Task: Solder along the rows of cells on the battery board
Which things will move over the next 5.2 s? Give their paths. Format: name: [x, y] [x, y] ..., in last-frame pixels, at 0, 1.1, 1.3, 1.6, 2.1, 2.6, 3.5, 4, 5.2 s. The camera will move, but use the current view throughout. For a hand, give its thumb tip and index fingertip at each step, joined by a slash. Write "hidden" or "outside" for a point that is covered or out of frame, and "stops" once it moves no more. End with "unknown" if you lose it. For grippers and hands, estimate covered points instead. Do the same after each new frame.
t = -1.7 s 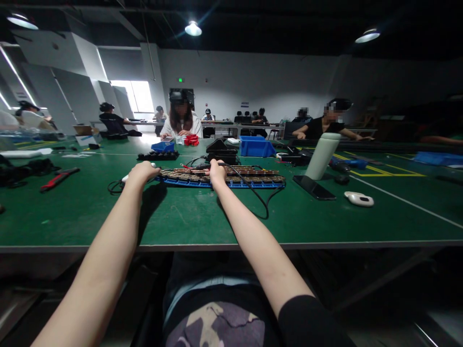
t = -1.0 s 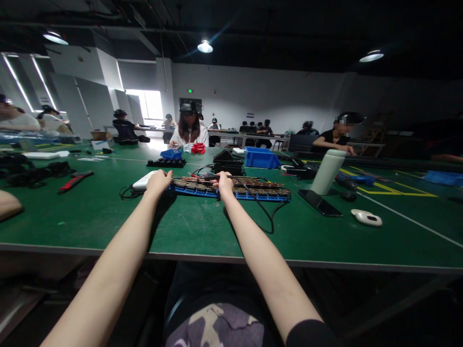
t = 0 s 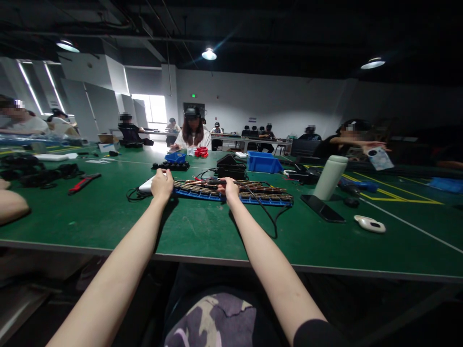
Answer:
left hand: [168, 171]/[167, 173] [178, 174]/[171, 167] [181, 176]/[177, 172] [183, 178]/[180, 174] [220, 189]/[214, 201] [233, 202]/[229, 209] [233, 204]/[228, 210] stops
right hand: [225, 179]/[220, 179] [216, 176]/[213, 185] [217, 177]/[214, 185] [219, 175]/[215, 183] stops

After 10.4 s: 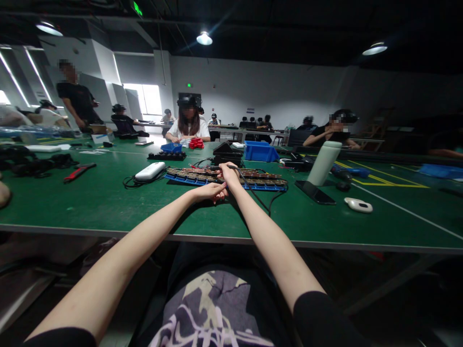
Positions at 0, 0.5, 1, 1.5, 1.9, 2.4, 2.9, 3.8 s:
left hand: [229, 183]/[226, 197] [229, 182]/[226, 197] [232, 190]/[226, 197] stops

